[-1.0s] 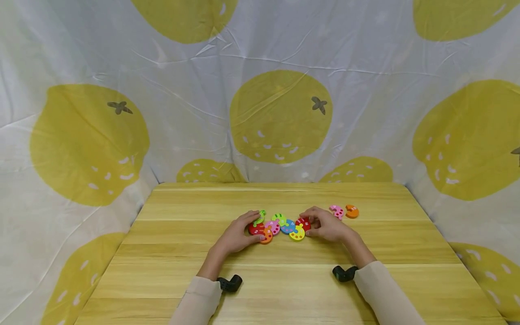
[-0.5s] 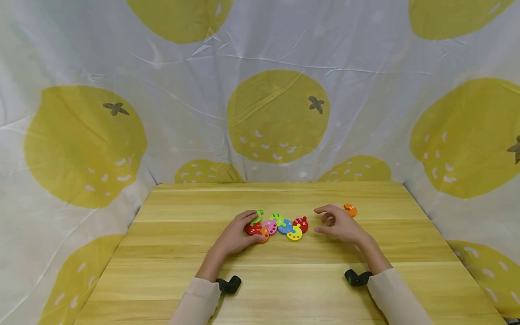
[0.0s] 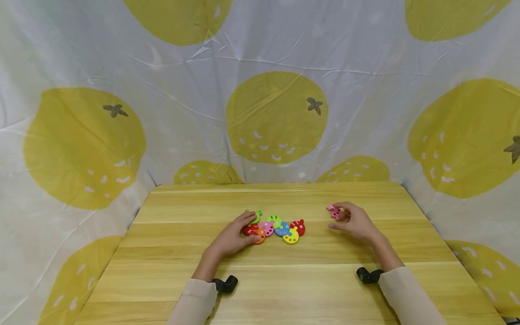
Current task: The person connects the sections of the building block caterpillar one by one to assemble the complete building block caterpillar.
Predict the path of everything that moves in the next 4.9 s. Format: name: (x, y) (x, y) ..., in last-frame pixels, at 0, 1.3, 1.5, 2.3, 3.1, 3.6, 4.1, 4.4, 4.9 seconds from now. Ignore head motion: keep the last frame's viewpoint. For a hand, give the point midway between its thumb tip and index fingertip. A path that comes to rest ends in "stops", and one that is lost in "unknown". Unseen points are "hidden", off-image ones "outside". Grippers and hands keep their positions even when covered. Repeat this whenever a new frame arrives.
pink caterpillar block: (335, 212) (330, 214) (330, 215) (322, 216) (304, 219) stops
right hand: (327, 216) (327, 214) (325, 216) (317, 217) (299, 221) (299, 222) (299, 223) (303, 221) (323, 214)

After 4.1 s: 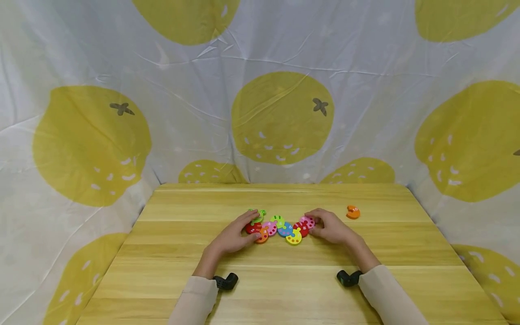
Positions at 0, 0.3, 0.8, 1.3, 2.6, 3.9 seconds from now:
orange caterpillar block: (353, 212) (353, 212) (353, 212) (353, 212) (345, 219) (321, 225)
right hand: (302, 224) (307, 222) (327, 215) (348, 213) (336, 219) (313, 228)

